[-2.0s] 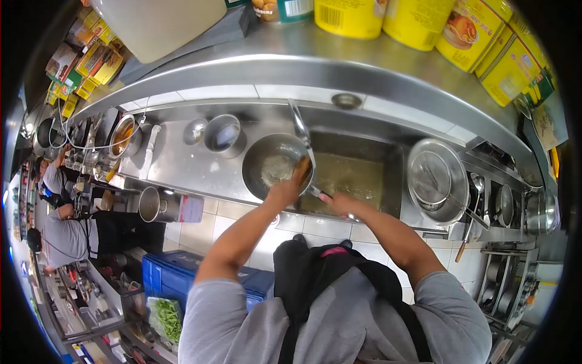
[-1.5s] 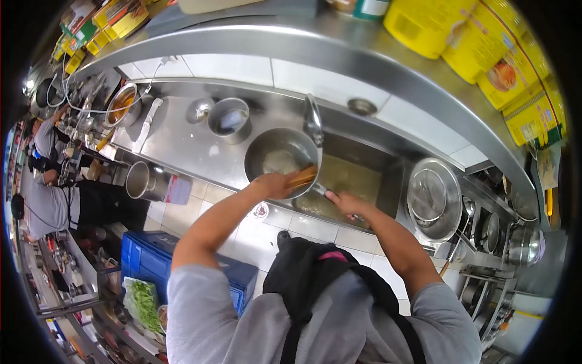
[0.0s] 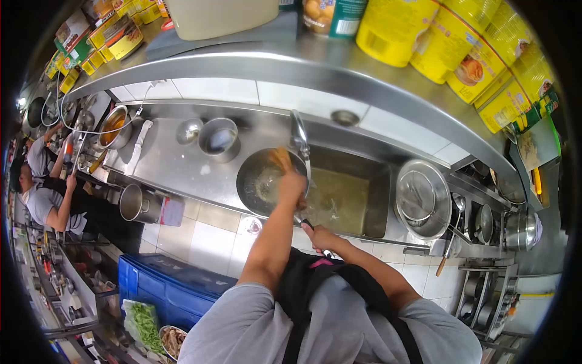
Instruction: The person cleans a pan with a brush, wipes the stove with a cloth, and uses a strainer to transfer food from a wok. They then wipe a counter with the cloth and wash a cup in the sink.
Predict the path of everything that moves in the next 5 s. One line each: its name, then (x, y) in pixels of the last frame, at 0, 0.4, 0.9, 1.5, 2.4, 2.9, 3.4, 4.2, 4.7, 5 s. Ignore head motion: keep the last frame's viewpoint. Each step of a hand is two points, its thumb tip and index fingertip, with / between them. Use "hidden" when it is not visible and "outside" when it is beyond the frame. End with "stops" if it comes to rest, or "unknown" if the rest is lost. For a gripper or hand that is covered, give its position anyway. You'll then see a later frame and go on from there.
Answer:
grey wok pan with black handle: (271, 182) (278, 181) (280, 180) (274, 179) (270, 174) (269, 173) (282, 175) (355, 168) (359, 174) (356, 180)
bamboo wok brush: (286, 166) (300, 168) (257, 186) (266, 203) (286, 190) (277, 163) (272, 168) (345, 187) (359, 204) (353, 206)
left hand: (303, 178)/(283, 165) (311, 183)/(302, 167) (249, 193)/(264, 186) (256, 205)/(273, 201) (278, 202)/(292, 188) (287, 170)/(279, 161) (277, 179)/(271, 165) (343, 200)/(350, 181) (349, 219)/(357, 207) (342, 223)/(352, 211)
right hand: (305, 225)/(316, 242) (310, 224)/(321, 241) (329, 197)/(344, 204) (324, 189)/(345, 193) (318, 196)/(337, 205) (305, 212)/(322, 224) (302, 234)/(309, 235) (379, 236)/(379, 231) (373, 244)/(376, 239) (369, 248)/(373, 245)

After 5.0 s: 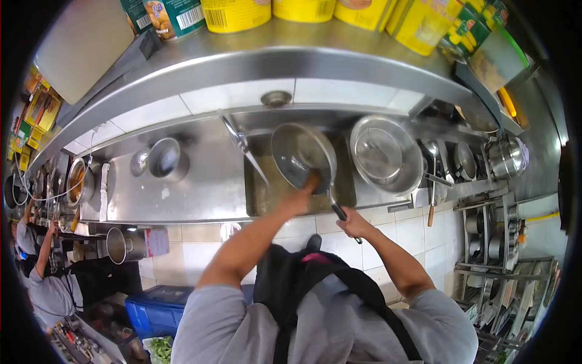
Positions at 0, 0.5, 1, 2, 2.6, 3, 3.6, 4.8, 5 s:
grey wok pan with black handle: (304, 157) (298, 168) (299, 168) (238, 178) stops
bamboo wok brush: (309, 185) (296, 172) (278, 179) (238, 197) (225, 171) (221, 178) (234, 202) (225, 184) (224, 169)
left hand: (303, 204)/(311, 189) (284, 185)/(294, 173) (272, 192)/(282, 183) (233, 207)/(231, 206) (224, 187)/(229, 165) (211, 202)/(218, 178) (227, 216)/(226, 212) (215, 196)/(224, 183) (221, 185)/(224, 170)
right hand: (339, 222)/(342, 218) (332, 232)/(335, 227) (328, 236)/(332, 228) (278, 213)/(291, 227) (278, 207)/(296, 224) (278, 207)/(296, 224) (277, 210)/(292, 223) (279, 209)/(287, 213) (277, 220)/(281, 222)

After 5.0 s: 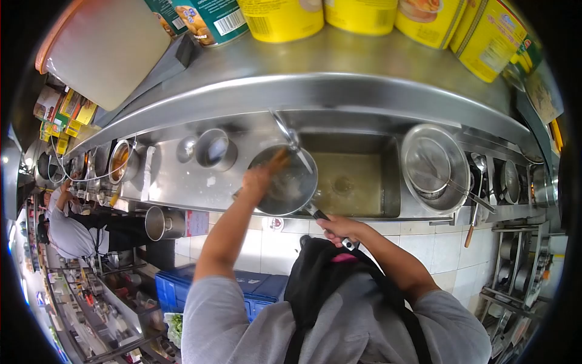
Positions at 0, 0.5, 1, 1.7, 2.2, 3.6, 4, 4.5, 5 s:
grey wok pan with black handle: (282, 180) (338, 183) (373, 159) (366, 177) (368, 174) (356, 178) (356, 172) (348, 175) (343, 168)
bamboo wok brush: (272, 166) (353, 175) (349, 163) (346, 202) (345, 192) (355, 195) (337, 191) (338, 165) (357, 166)
left hand: (267, 181)/(272, 166) (350, 190)/(354, 176) (347, 176)/(354, 164) (344, 212)/(342, 208) (339, 202)/(352, 194) (342, 201)/(359, 195) (328, 193)/(333, 190) (331, 176)/(343, 167) (347, 174)/(358, 164)
right hand: (319, 224)/(323, 227) (355, 245)/(360, 240) (396, 230)/(398, 217) (382, 244)/(384, 237) (386, 240)/(389, 230) (377, 247)/(377, 238) (372, 240)/(371, 227) (366, 243)/(366, 232) (366, 238)/(365, 224)

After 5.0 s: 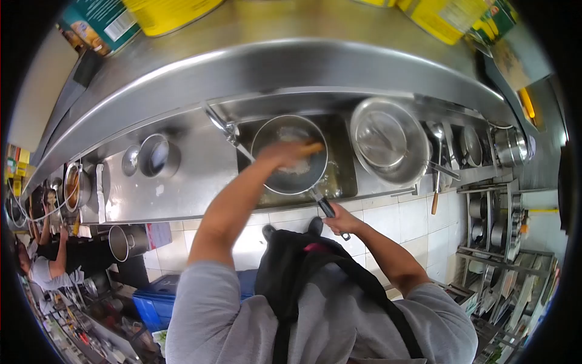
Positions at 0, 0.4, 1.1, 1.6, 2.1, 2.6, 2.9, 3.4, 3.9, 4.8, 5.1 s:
grey wok pan with black handle: (289, 155) (304, 149) (306, 150) (271, 168) (295, 154) (305, 145) (305, 141) (315, 129) (333, 148) (488, 248) (460, 244)
bamboo wok brush: (305, 150) (305, 182) (241, 176) (204, 163) stops
left hand: (294, 160)/(305, 149) (296, 205)/(304, 179) (231, 196)/(238, 177) (256, 170)/(256, 161) (295, 177)/(303, 160) (311, 177)/(311, 169) (268, 152)/(270, 151) (231, 124)/(238, 126) (251, 164)/(251, 160) (462, 269)/(459, 268) (446, 257)/(445, 257)
right hand: (325, 224)/(322, 209) (323, 212)/(323, 202) (327, 213)/(332, 206) (310, 229)/(313, 226) (330, 226)/(326, 208) (332, 218)/(332, 204) (333, 212)/(337, 201) (348, 211)/(353, 203) (341, 246)/(345, 238) (455, 283)/(456, 274) (430, 294)/(427, 293)

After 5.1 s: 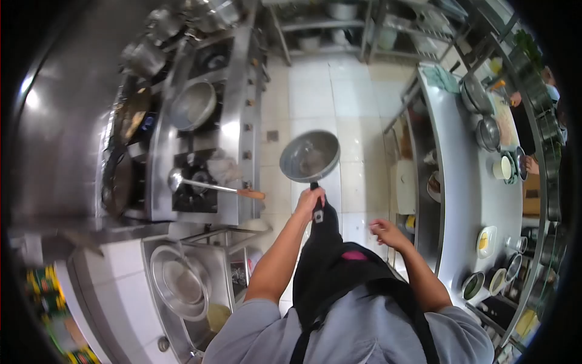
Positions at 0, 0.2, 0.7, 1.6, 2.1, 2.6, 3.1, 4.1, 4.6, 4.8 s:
grey wok pan with black handle: (309, 157) (298, 134) (268, 157) (254, 179) hidden hidden hidden hidden hidden hidden
grey wiping cloth: (223, 168) (223, 168) (223, 168) (223, 168) (223, 168) (220, 168) (231, 114) (232, 90) (230, 105) (237, 68)
left hand: (324, 191)/(323, 194) (315, 161)/(314, 164) (290, 179)/(288, 180) (267, 183)/(262, 191) (317, 190)/(312, 188) (233, 155)/(218, 154) (241, 98)/(226, 105) (241, 78)/(229, 80) (240, 89)/(227, 93) (246, 53)/(233, 59)
right hand: (374, 230)/(373, 229) (396, 239)/(398, 240) (366, 217)/(373, 210) (377, 211)/(380, 202) (384, 187)/(386, 185) (388, 127)/(390, 131) (387, 102)/(392, 106) (339, 32)/(338, 33) (322, 28)/(322, 29) (326, 33)/(327, 34)

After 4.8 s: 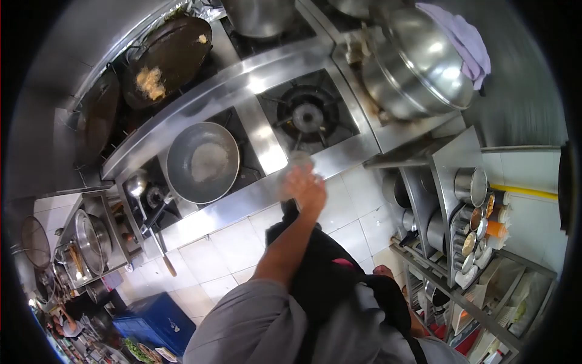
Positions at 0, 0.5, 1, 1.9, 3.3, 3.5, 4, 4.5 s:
grey wiping cloth: (296, 175) (259, 196) (282, 190) (220, 217) (169, 159) (167, 142) (182, 184) (187, 209)
grey frying pan with worn pale centre: (203, 163) (203, 163) (203, 163) (203, 163) (229, 162) (268, 148) (338, 122) (329, 118)
left hand: (322, 182)/(308, 165) (257, 210)/(260, 202) (299, 184)/(287, 178) (227, 221)/(223, 218) (174, 172)/(170, 156) (172, 160)/(170, 145) (183, 196)/(182, 182) (184, 211)/(182, 204)
right hand: (376, 271)/(375, 271) (384, 247)/(384, 248) (406, 239)/(405, 239) (399, 230)/(398, 230) (252, 238)/(260, 235) (297, 236)/(305, 228) (354, 205)/(359, 202) (359, 188)/(364, 187)

